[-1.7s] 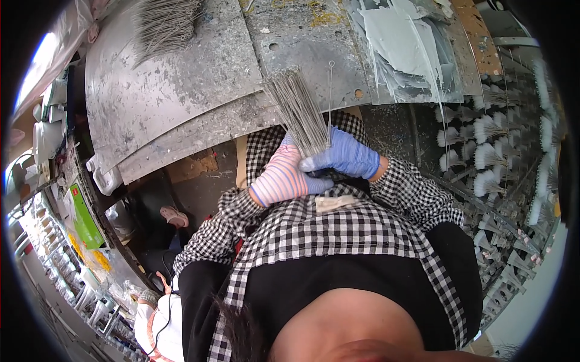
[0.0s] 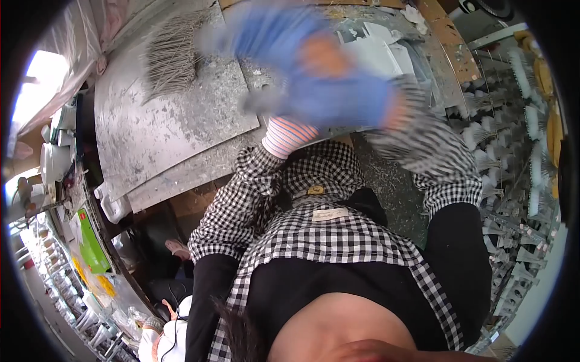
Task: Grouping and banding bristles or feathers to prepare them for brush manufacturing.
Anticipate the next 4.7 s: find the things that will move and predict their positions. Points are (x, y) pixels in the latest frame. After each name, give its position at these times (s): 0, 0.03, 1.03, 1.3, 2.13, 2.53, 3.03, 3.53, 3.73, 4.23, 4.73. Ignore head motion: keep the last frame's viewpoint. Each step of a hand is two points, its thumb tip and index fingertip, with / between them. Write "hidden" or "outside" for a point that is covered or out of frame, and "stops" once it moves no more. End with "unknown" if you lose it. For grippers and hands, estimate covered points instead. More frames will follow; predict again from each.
bundle of grey bristles: (270, 101) (269, 100) (292, 103) (312, 145) (317, 135) (313, 136) (342, 145) (314, 140) (297, 157) (302, 122) (294, 113)
left hand: (330, 102)/(316, 76) (331, 105)/(318, 78) (317, 112)/(314, 99) (319, 170)/(291, 101) (293, 151)/(287, 138) (290, 156)/(280, 146) (262, 169)/(256, 165) (297, 201)/(291, 180) (303, 183)/(308, 140) (335, 138)/(324, 96) (323, 122)/(315, 104)
right hand: (258, 107)/(234, 63) (246, 113)/(223, 70) (289, 138)/(289, 93) (307, 170)/(319, 118) (318, 169)/(321, 161) (315, 173)/(316, 162) (316, 186)/(316, 170) (312, 181)/(313, 178) (309, 199)/(306, 183) (326, 134)/(315, 90) (232, 141)/(210, 95)

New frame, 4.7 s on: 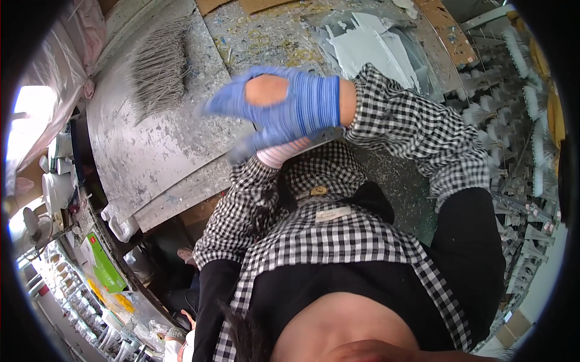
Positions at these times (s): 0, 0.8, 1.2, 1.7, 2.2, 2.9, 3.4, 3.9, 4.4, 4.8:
bundle of grey bristles: (290, 121) (282, 109) (284, 110) (296, 140) (296, 102) (305, 84) (305, 88) hidden hidden hidden
left hand: (320, 124)/(310, 106) (308, 109)/(297, 95) (309, 142)/(293, 109) (330, 176)/(335, 106) (327, 103)/(309, 82) (340, 83)/(330, 76) (332, 89)/(320, 81) (331, 101)/(347, 84) (327, 105)/(324, 94) (330, 99)/(332, 88)
right hand: (230, 162)/(200, 116) (287, 131)/(287, 91) (294, 161)/(300, 115) (314, 194)/(293, 158) (285, 139)/(281, 101) (283, 109)/(287, 93) (289, 106)/(293, 92) (294, 108)/(295, 81) (281, 120)/(276, 95) (275, 114)/(271, 94)

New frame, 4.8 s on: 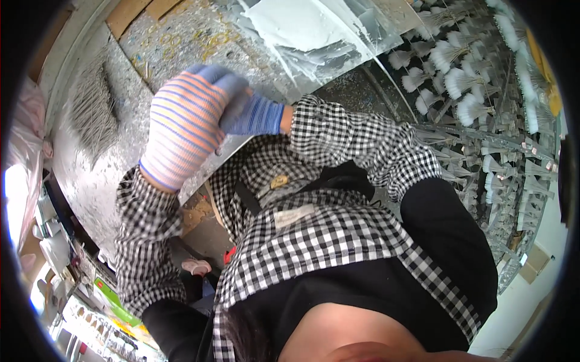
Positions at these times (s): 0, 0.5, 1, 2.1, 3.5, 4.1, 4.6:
bundle of grey bristles: hidden hidden hidden hidden hidden (225, 83) (127, 133)
left hand: (243, 96)/(242, 82) outside outside outside (322, 0)/outside (221, 85)/(208, 67) (138, 142)/(130, 133)
right hand: (201, 126)/(190, 105) (277, 27)/(264, 0) (270, 26)/(260, 1) (271, 27)/(257, 5) (273, 41)/(269, 11) (221, 73)/(207, 43) (182, 54)/(183, 50)

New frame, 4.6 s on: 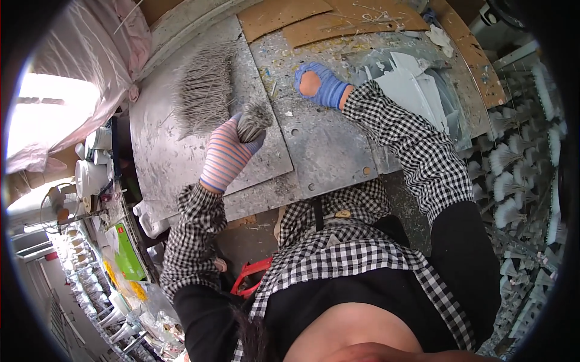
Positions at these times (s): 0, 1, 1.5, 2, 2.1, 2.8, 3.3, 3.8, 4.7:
bundle of grey bristles: (253, 123) (300, 149) (335, 172) (319, 158) (321, 143) (321, 149) (325, 151) (319, 149) (314, 133)
yellow rubber band: hidden (277, 117) hidden hidden hidden hidden hidden hidden (288, 104)
left hand: (259, 135)/(254, 124) (318, 160)/(313, 144) (326, 177)/(322, 157) (341, 165)/(339, 142) (341, 161)/(336, 138) (316, 144)/(334, 146) (332, 158)/(337, 143) (302, 146)/(320, 137) (324, 129)/(333, 125)
right hand: (307, 84)/(308, 81) (287, 137)/(284, 80) (297, 126)/(297, 113) (299, 177)/(285, 154) (298, 157)/(282, 120) (348, 141)/(346, 138) (350, 146)/(347, 145) (356, 149)/(352, 148) (359, 132)/(357, 127)

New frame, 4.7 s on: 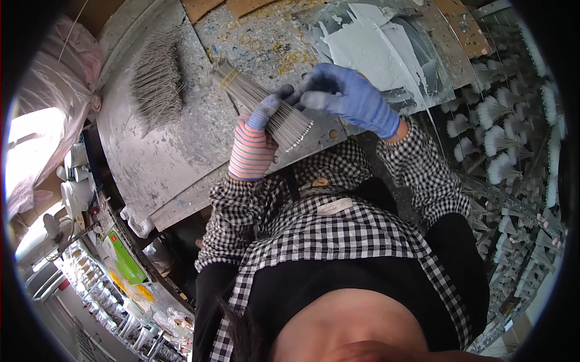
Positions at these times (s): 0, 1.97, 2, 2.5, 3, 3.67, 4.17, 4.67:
bundle of grey bristles: (263, 104) (264, 89) (266, 87) (348, 61) (380, 63) (377, 60) (276, 65) (253, 84)
yellow rubber band: (228, 79) (244, 66) (247, 63) (322, 58) (382, 63) (382, 61) (306, 54) (211, 65)
left hand: (270, 97)/(285, 91) (284, 109)/(287, 78) (286, 107)/(289, 76) (371, 52)/(367, 20) (367, 52)/(382, 44) (364, 52)/(380, 44) (241, 66)/(259, 49) (248, 69)/(254, 58)
right hand: (310, 94)/(311, 89) (302, 112)/(295, 99) (306, 112)/(299, 100) (365, 60)/(368, 49) (366, 53)/(363, 45) (365, 59)/(365, 48) (382, 80)/(380, 69) (349, 102)/(351, 95)

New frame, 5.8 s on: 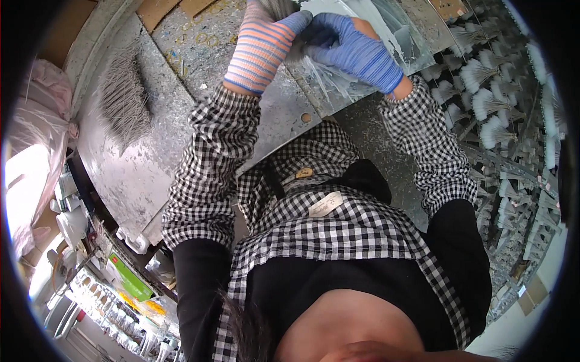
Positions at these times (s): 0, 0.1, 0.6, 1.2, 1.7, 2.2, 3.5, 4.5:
bundle of grey bristles: (288, 23) (302, 9) (353, 30) (345, 16) (239, 98) (232, 101) (135, 36) (36, 90)
yellow rubber band: hidden hidden (345, 27) (334, 13) hidden hidden (124, 46) hidden
left hand: (299, 19)/(288, 2) (323, 14)/outside (331, 24)/(350, 9) (330, 26)/(337, 1) (265, 97)/(269, 86) (258, 101)/(255, 89) (163, 50)/(163, 18) (30, 111)/(35, 93)
right hand: (310, 53)/(310, 34) (319, 41)/(319, 20) (326, 31)/(324, 22) (320, 30)/(324, 16) (334, 95)/(333, 81) (313, 117)/(313, 107) (110, 54)/(98, 30) unknown

